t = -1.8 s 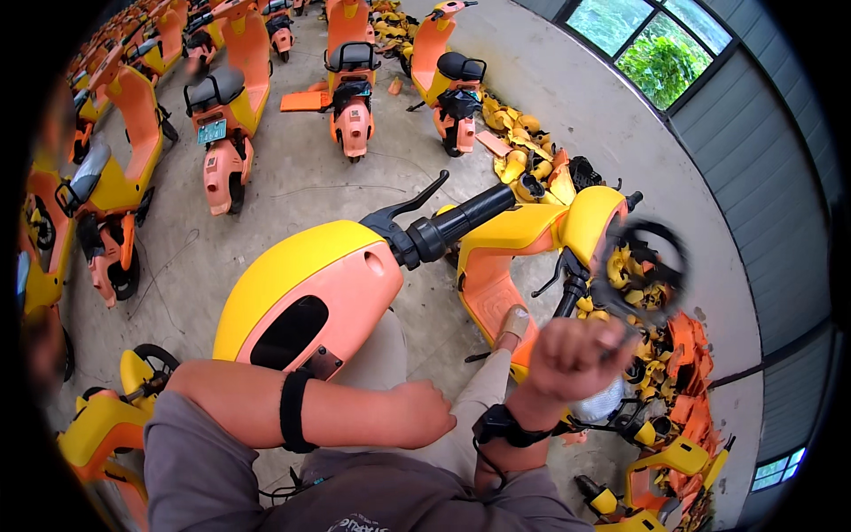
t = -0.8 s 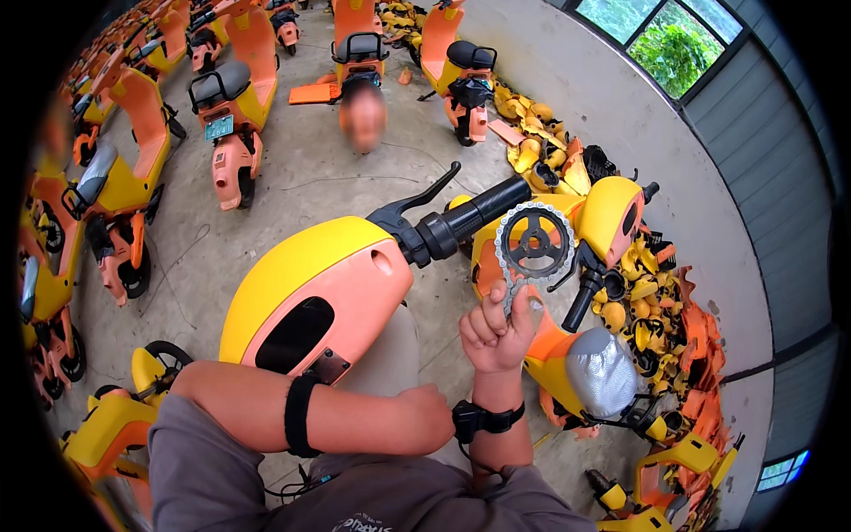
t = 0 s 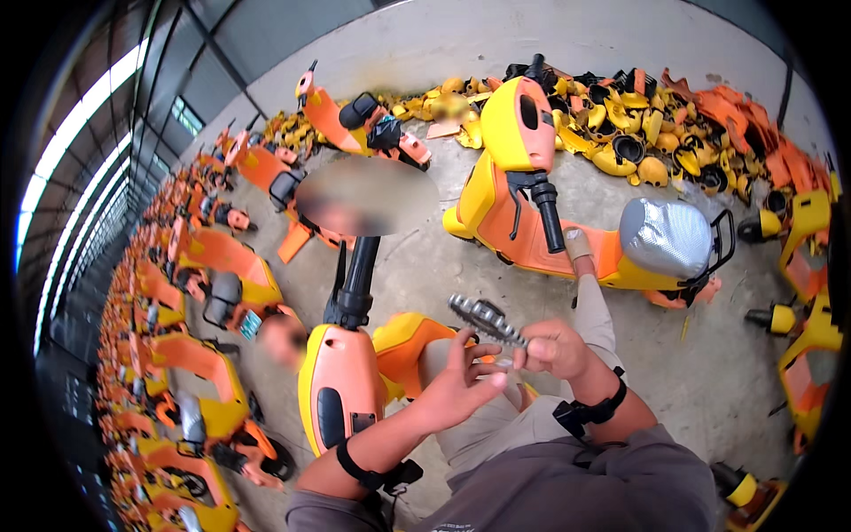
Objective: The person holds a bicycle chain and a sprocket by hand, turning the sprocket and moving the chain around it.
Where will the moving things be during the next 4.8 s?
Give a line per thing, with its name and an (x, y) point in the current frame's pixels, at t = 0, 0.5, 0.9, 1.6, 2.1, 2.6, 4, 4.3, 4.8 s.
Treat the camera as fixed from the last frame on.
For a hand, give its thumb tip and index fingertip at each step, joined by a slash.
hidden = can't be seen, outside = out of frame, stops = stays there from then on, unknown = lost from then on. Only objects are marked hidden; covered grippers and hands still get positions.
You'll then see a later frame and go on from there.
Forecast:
black sprocket with metal chain: (487, 321) (465, 345) (459, 347) (474, 363) (469, 356) (467, 353) (397, 238) (437, 238) (394, 251)
left hand: (498, 374)/(477, 332) (464, 362)/(455, 302) (479, 367)/(450, 303) (506, 396)/(470, 315) (495, 377)/(463, 314) (491, 370)/(461, 314) (527, 418)/(532, 407) stops
right hand: (530, 345)/(517, 364) (501, 376)/(496, 378) (492, 380)/(484, 377) (483, 392)/(475, 369) (487, 397)/(478, 371) (489, 386)/(486, 379) (427, 273)/(421, 284) (461, 294)/(435, 304) (425, 279)/(414, 298)

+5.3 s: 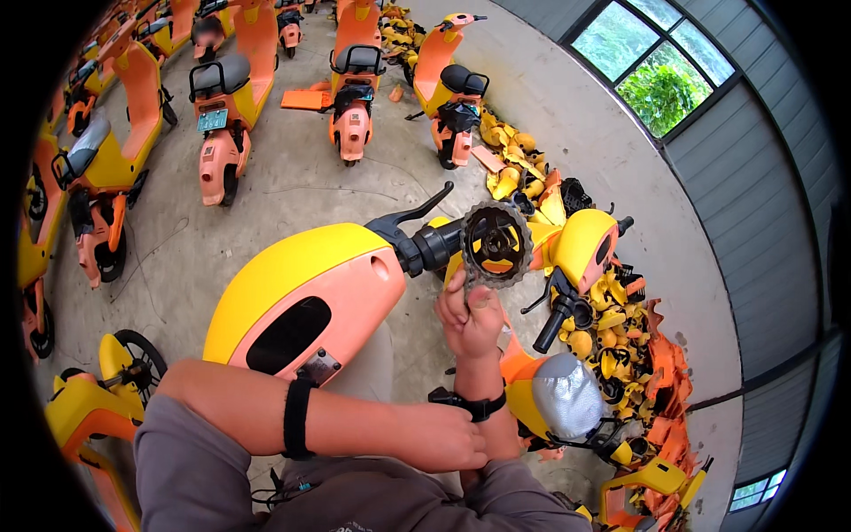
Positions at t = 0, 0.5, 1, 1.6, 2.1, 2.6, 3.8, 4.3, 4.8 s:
black sprocket with metal chain: (495, 245) (520, 264) (599, 306) (409, 327) (397, 368) hidden (431, 411) (452, 418) (479, 399)
left hand: (458, 462)/(461, 456) (457, 466)/(461, 460) (459, 469)/(461, 461) (447, 465)/(456, 459) (444, 452)/(453, 445) (439, 435)/(453, 431) (444, 424)/(457, 420) (449, 420)/(461, 415) (453, 414)/(466, 407)
right hand: (492, 286)/(455, 287) (508, 305)/(462, 301) (570, 350)/(525, 331) (417, 352)/(403, 363) (397, 378)/(390, 391) (391, 395)/(391, 405) (427, 407)/(422, 419) (451, 412)/(441, 421) (467, 411)/(453, 417)

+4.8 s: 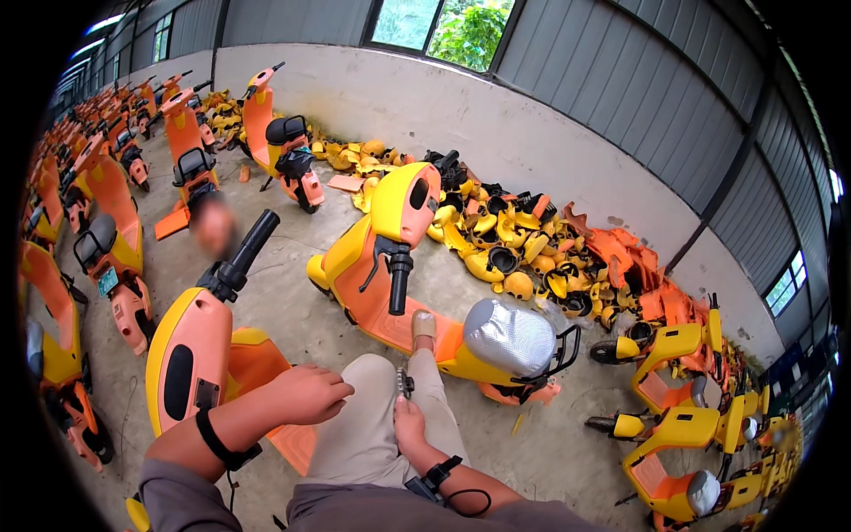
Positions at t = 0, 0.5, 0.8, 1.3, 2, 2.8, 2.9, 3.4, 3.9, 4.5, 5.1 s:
black sprocket with metal chain: (404, 384) (371, 385) (380, 383) (380, 371) (286, 212) (114, 195) (111, 195) (137, 187) (238, 171) (278, 222) (246, 181)
left hand: (337, 405)/(346, 394) (335, 407)/(344, 362) (332, 412)/(346, 371) (355, 398)/(341, 394) (108, 230)/(123, 249) (147, 277)/(142, 301) (148, 275)/(143, 298) (153, 272)/(148, 292) (186, 258)/(178, 278) (215, 285)/(204, 301) (153, 196)/(154, 221)
right hand: (399, 401)/(394, 413) (376, 409)/(382, 413) (383, 406)/(384, 412) (386, 394)/(379, 402) (295, 259)/(285, 269) (121, 204)/(125, 228) (123, 206)/(126, 230) (142, 196)/(140, 214) (236, 187)/(241, 206) (271, 235)/(279, 252) (247, 199)/(247, 219)

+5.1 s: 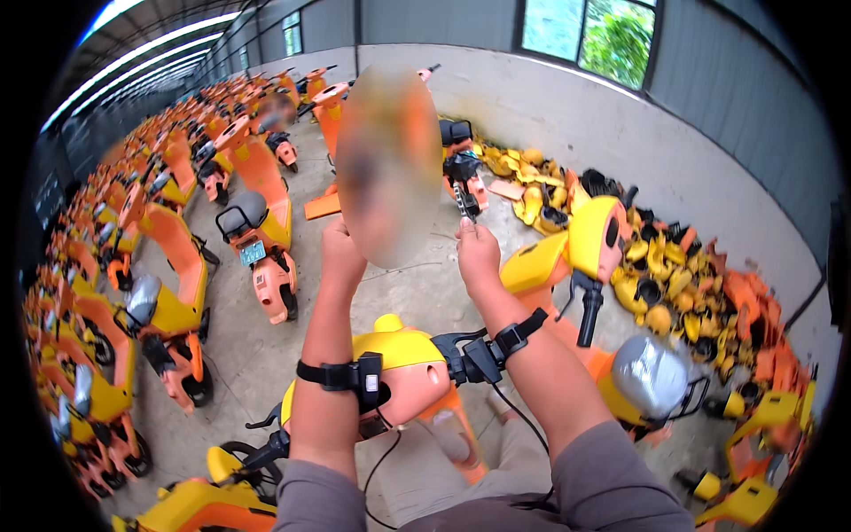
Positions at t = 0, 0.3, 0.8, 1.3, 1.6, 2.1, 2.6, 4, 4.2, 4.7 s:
black sprocket with metal chain: (464, 201) (402, 214) (281, 247) (347, 235) (381, 258) (330, 237) (310, 241) (324, 248) stops
left hand: (374, 207)/(372, 232) (321, 213)/(329, 232) (244, 235)/(274, 204) (322, 203)/(361, 186) (364, 210)/(407, 203) (297, 213)/(334, 191) (271, 225)/(302, 198) (297, 213)/(323, 206) (319, 214)/(333, 202) (318, 214)/(339, 200)
right hand: (466, 219)/(461, 238) (370, 182)/(377, 187) (318, 258)/(330, 252) (371, 269)/(377, 267) (396, 277)/(402, 276) (362, 263)/(374, 251) (323, 272)/(337, 256) (337, 290)/(338, 300) (332, 288)/(334, 298) (337, 287)/(337, 291)

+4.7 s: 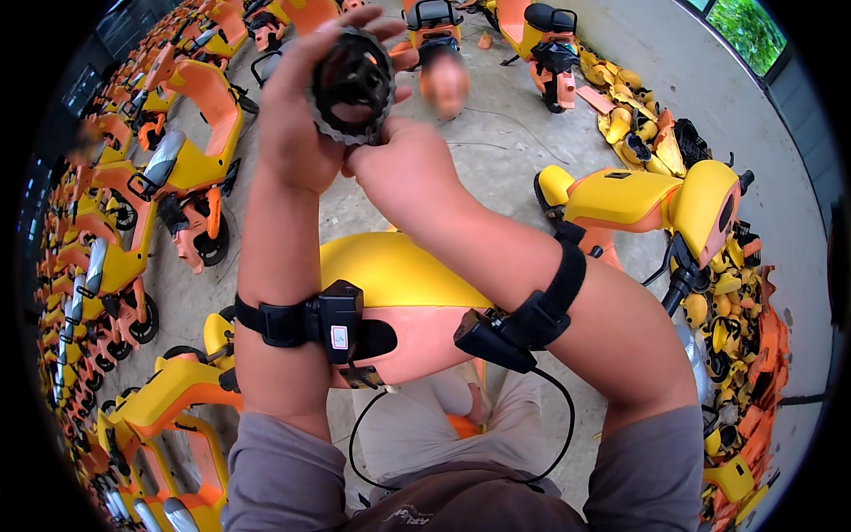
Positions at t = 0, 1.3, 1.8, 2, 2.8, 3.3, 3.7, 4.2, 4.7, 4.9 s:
black sprocket with metal chain: (352, 88) (346, 92) (358, 75) (362, 66) (292, 62) (291, 55) (312, 58) (316, 44) (304, 64) (303, 64)
left hand: (330, 30)/(381, 18) (251, 44)/outside (229, 50)/outside (246, 70)/outside (216, 72)/(338, 10) (243, 68)/(338, 30) (256, 71)/(339, 41) (248, 58)/(327, 36) (239, 78)/(321, 39) (240, 72)/(330, 34)
right hand: (353, 155)/(355, 160) (400, 83)/(373, 115) (428, 58)/(384, 88) (441, 53)/(386, 86) (344, 188)/(331, 196) (403, 88)/(348, 116) (337, 126)/(333, 64) (423, 64)/(391, 20) (412, 67)/(419, 38) (394, 77)/(448, 20)

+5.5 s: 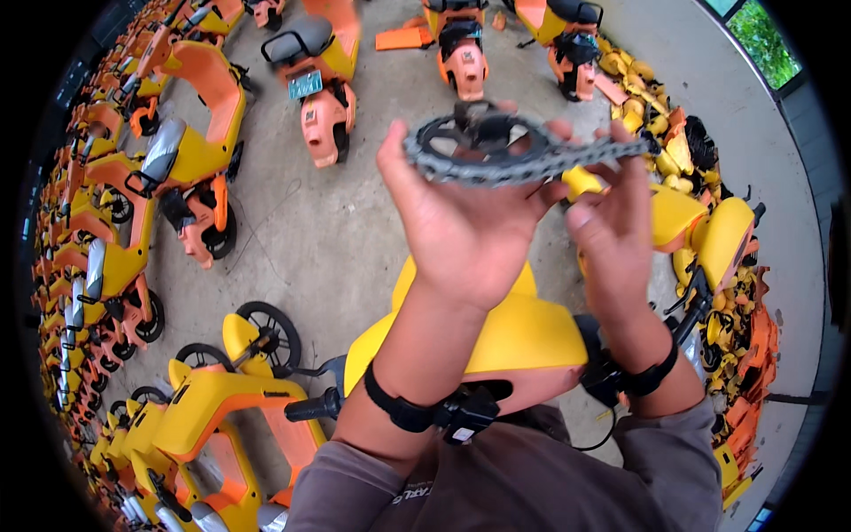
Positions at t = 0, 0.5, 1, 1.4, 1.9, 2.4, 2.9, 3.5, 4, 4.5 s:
black sprocket with metal chain: (484, 148) (499, 153) (496, 173) (526, 153) (486, 131) (555, 141) (620, 174) (550, 146) (523, 139) (530, 142)
left hand: (389, 123)/(509, 102) (421, 124)/(519, 99) (424, 151)/(511, 123) (447, 124)/(539, 114) (403, 119)/(496, 96) (509, 104)/(572, 130) (587, 126)/(640, 182) (492, 113)/(576, 119) (480, 115)/(541, 112) (471, 114)/(547, 97)
right hand: (574, 207)/(611, 130) (618, 194)/(636, 123) (572, 213)/(573, 159) (564, 211)/(584, 140) (512, 185)/(525, 90) (607, 150)/(559, 138) (654, 197)/(622, 168) (597, 178)/(560, 140) (572, 167)/(537, 143) (578, 173)/(546, 134)

